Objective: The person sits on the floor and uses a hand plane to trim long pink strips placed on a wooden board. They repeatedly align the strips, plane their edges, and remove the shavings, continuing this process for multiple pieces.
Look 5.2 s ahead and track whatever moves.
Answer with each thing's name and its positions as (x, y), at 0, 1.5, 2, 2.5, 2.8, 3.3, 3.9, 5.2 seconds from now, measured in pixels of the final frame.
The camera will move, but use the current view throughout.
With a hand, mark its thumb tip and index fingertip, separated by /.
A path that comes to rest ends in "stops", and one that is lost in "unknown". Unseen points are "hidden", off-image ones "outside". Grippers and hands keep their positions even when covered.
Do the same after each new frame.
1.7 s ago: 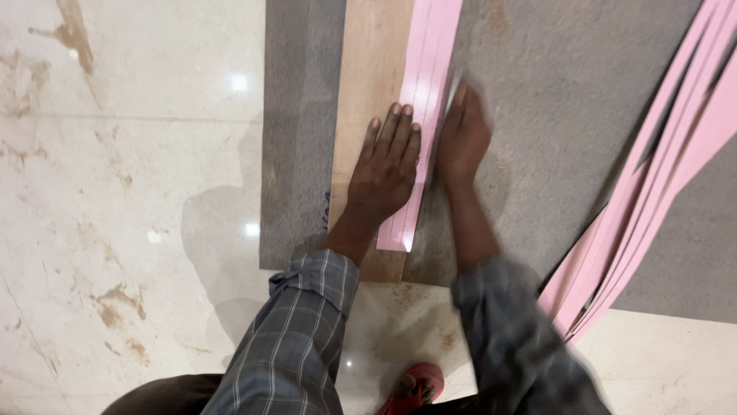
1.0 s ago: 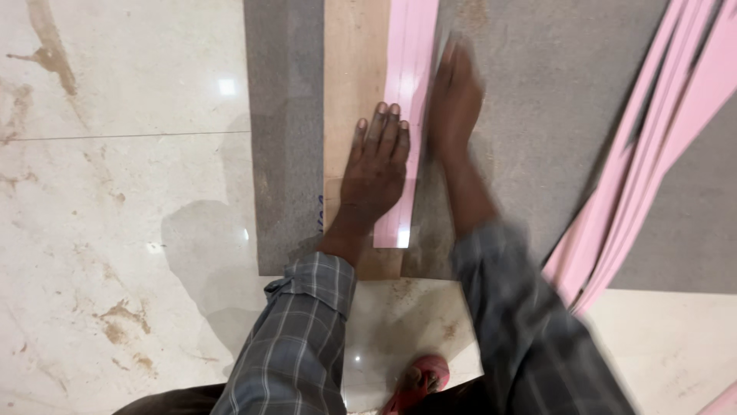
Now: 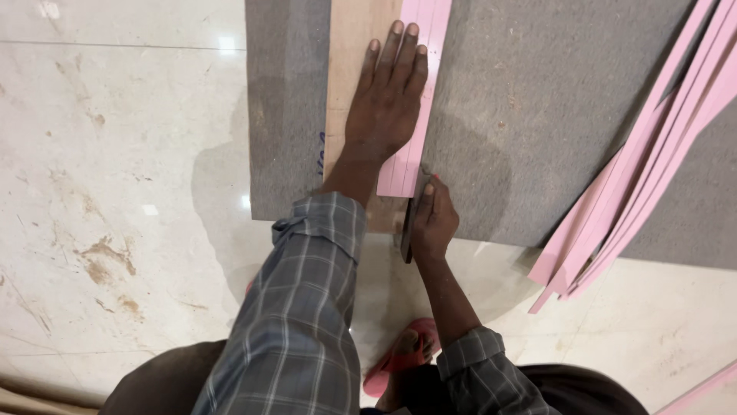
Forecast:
small hand plane: (415, 213) (430, 164) (420, 199) (414, 217) (426, 179) (415, 216) (436, 139) (436, 95)
bunch of aligned pink strips: (418, 98) (419, 103) (421, 109) (421, 105) (422, 102) (423, 105) (422, 111) (412, 113)
right hand: (430, 187)/(429, 175) (447, 124)/(447, 109) (438, 162)/(438, 150) (436, 176)/(434, 167) (444, 146)/(437, 142) (437, 170)/(435, 164) (452, 113)/(445, 111) (439, 55)/(458, 34)

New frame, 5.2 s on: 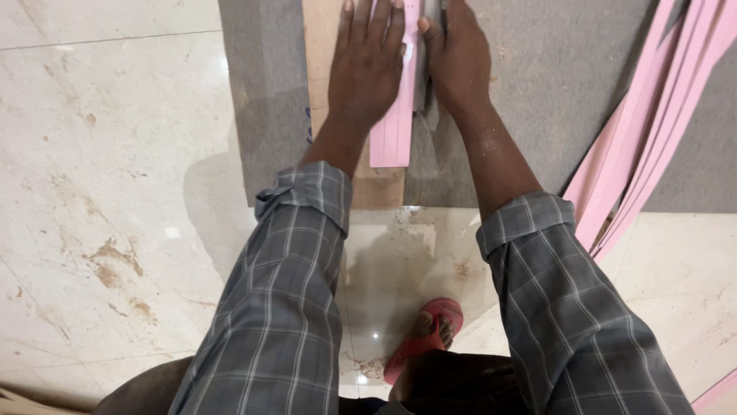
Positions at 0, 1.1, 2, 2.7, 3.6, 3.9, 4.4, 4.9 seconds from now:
small hand plane: (425, 60) (420, 170) (420, 164) (422, 154) (428, 65) (426, 91) (419, 141) (415, 139)
bunch of aligned pink strips: (403, 83) (403, 61) (404, 56) (405, 59) (405, 51) (403, 38) (398, 47) outside
left hand: (402, 47)/(397, 5) (379, 115)/outside (381, 118)/outside (375, 110)/outside (371, 112)/outside (376, 131)/(403, 13) (380, 149)/(401, 65) (373, 80)/outside
right hand: (423, 16)/outside (429, 142)/(434, 122) (431, 138)/(435, 118) (435, 115)/(436, 99) (440, 18)/(431, 3) (437, 52)/(433, 35) (426, 116)/(429, 100) (422, 133)/(430, 108)

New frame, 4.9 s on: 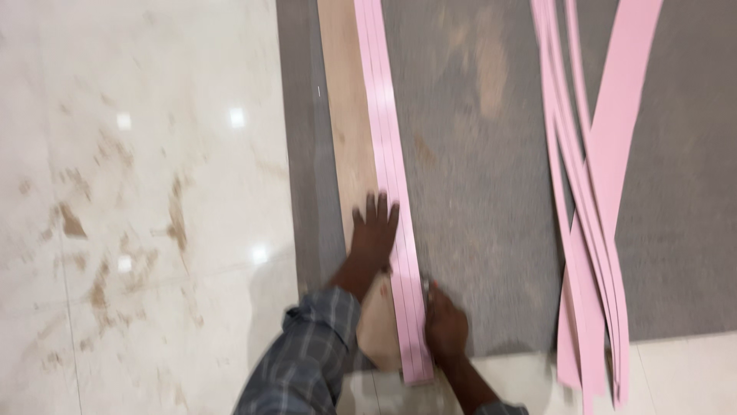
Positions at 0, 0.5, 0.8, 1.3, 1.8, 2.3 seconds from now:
small hand plane: (427, 309) (422, 303) stops
bunch of aligned pink strips: (391, 184) (377, 101) (376, 122) (374, 131) (379, 134) (380, 137)
left hand: (389, 270)/(395, 201) (385, 274)/(390, 204) (383, 273)/(384, 205) (405, 237)/(384, 197) stops
right hand: (432, 304)/(434, 284) (423, 288)/(426, 276) (413, 293)/(414, 280) (416, 302)/(418, 285) (418, 297)/(418, 280) (420, 295)/(421, 280)

